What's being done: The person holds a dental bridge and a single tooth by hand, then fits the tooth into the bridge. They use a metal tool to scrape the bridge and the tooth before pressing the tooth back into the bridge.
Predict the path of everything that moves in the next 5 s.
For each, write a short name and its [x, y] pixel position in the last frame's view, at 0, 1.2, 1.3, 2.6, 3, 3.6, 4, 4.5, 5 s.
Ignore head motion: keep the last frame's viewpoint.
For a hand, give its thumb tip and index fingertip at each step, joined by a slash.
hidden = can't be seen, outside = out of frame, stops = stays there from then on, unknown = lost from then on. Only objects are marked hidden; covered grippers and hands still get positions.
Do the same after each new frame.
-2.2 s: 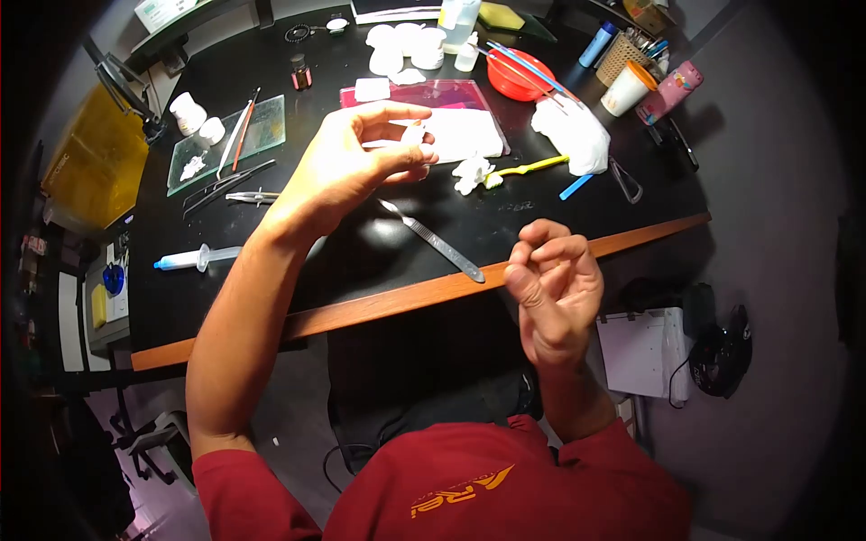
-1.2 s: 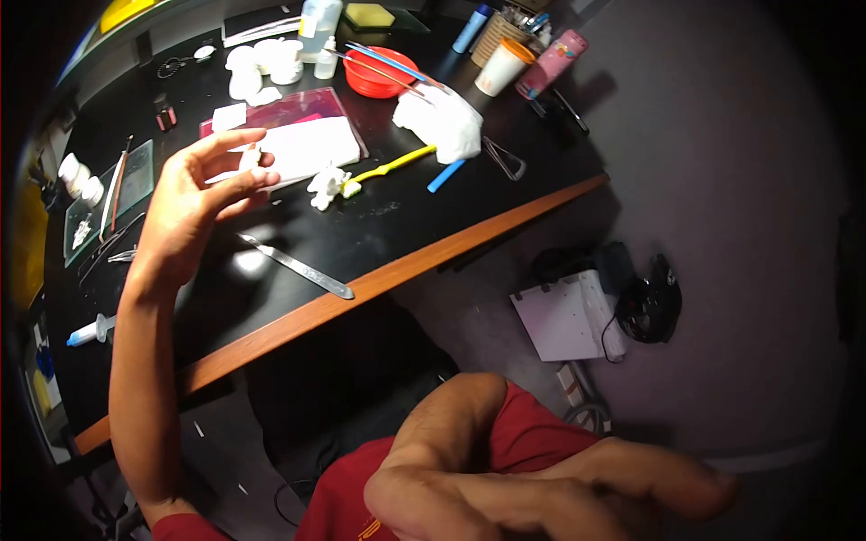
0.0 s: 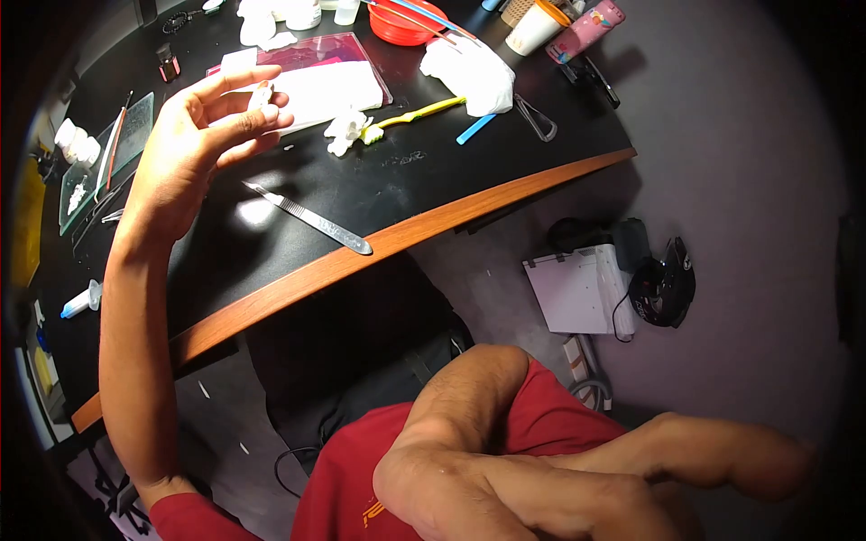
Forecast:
right hand: [713, 536]/[697, 540] outside outside outside [697, 539]/[721, 537] unknown

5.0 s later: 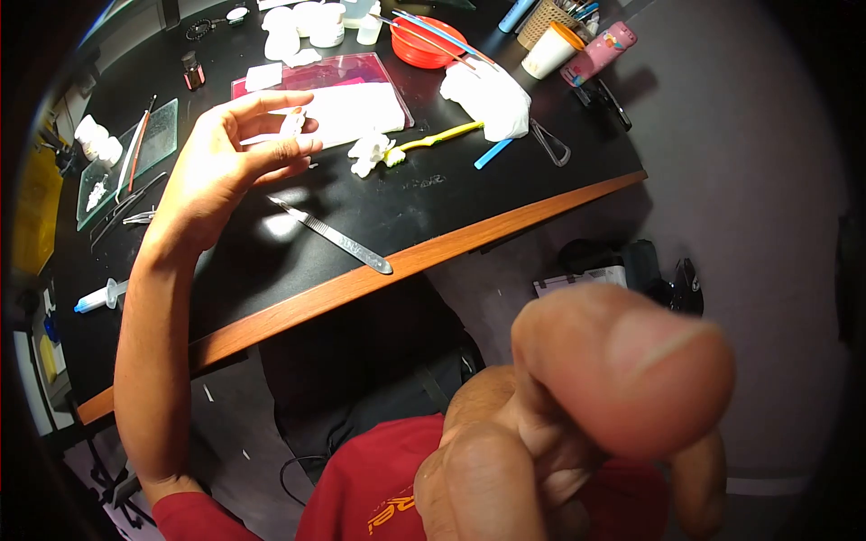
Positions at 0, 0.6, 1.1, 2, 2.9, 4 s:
pink dental bridge model with white teeth: [294, 123] [280, 118] [288, 121] [272, 103] [305, 110] [306, 104]
left hand: [315, 141]/[311, 103] [298, 135]/[300, 99] [305, 132]/[300, 98] [301, 114]/[274, 82] [306, 129]/[290, 106] [302, 118]/[294, 89]
right hand: outside [348, 97]/[347, 83] [319, 117]/[328, 100] [314, 162]/[300, 141] [331, 106]/[320, 107] [331, 108]/[319, 98]

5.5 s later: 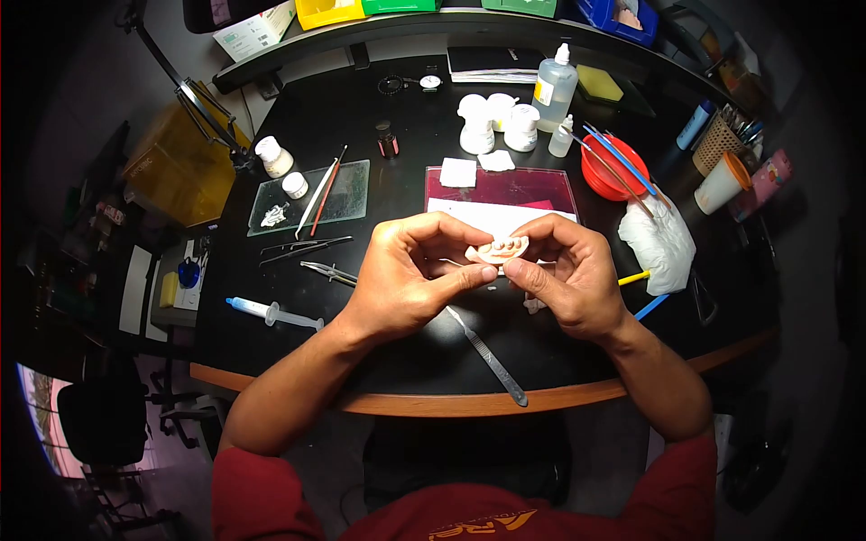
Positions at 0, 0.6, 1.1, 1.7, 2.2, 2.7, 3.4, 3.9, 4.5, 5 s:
pink dental bridge model with white teeth: [498, 250] [496, 250] [496, 251] [496, 254] [497, 256] [496, 258] [482, 296] stops
single white tooth crown: hidden hidden hidden [497, 248] [498, 254] [497, 250] [464, 230] [464, 229] [470, 238] [476, 245]
flat-handled metal scalpel: [486, 354] [486, 354] [486, 354] [486, 354] [486, 354] [486, 354] [486, 354] [478, 356] [456, 396] [595, 277]
left hand: [491, 271]/[487, 244] [491, 268]/[488, 241] [486, 271]/[487, 241] [488, 273]/[488, 239] [486, 271]/[488, 232] [484, 268]/[489, 244] [468, 242]/[463, 220] [466, 242]/[463, 223] [470, 250]/[468, 233] [481, 260]/[475, 241]
right hand: [509, 268]/[508, 246] [503, 269]/[510, 248] [511, 273]/[510, 248] [509, 271]/[509, 249] [511, 269]/[512, 249] [511, 266]/[513, 248] [508, 301]/[509, 292] [499, 354]/[483, 355] [477, 383]/[472, 372] [542, 271]/[565, 257]

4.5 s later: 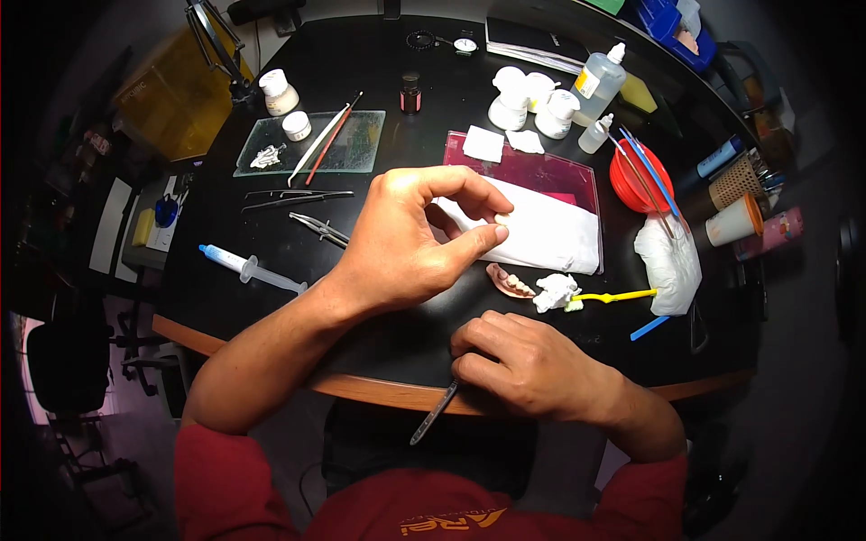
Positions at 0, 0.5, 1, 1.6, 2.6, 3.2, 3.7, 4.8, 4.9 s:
single white tooth crown: [501, 220] [508, 230] [515, 243] [512, 252] stops
flat-handled metal scalpel: [451, 392] [635, 295] [614, 291] [602, 297] [600, 306] [601, 308] [599, 307] [601, 315] [602, 315]
left hand: [499, 234]/[499, 214] [512, 248]/[507, 225] [520, 265]/[510, 239] [514, 267]/[502, 246] [511, 271]/[499, 250] [508, 270]/[501, 251] [512, 270]/[502, 247] stops
right hand: [476, 381]/[474, 369] [579, 276]/[609, 266] [563, 276]/[581, 260] [561, 276]/[570, 259] [556, 279]/[563, 269] stops

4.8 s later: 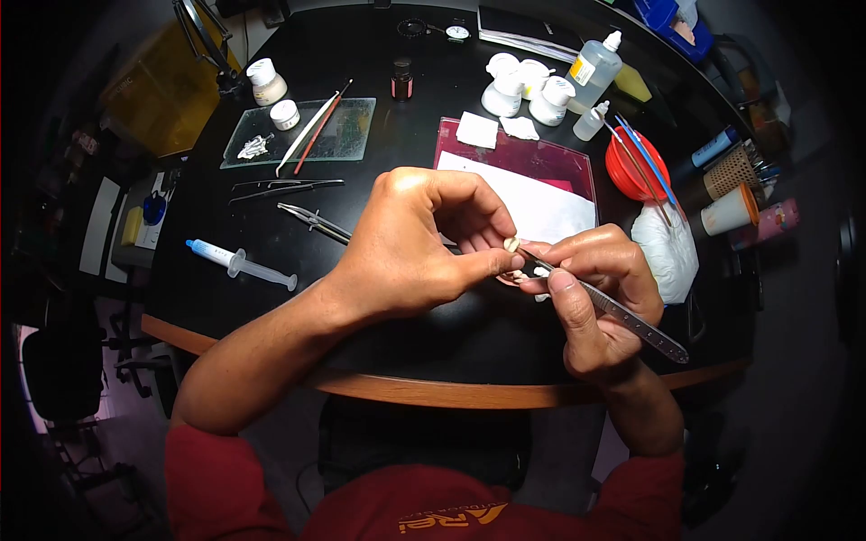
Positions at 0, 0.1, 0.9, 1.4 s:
flat-handled metal scalpel: [605, 303] [606, 303] [617, 271] [614, 266]
left hand: [515, 260]/[502, 236] [516, 261]/[504, 236] [518, 254]/[523, 231] [515, 260]/[524, 234]
right hand: [559, 271]/[566, 260] [561, 272]/[568, 261] [580, 250]/[577, 241] [574, 247]/[572, 238]

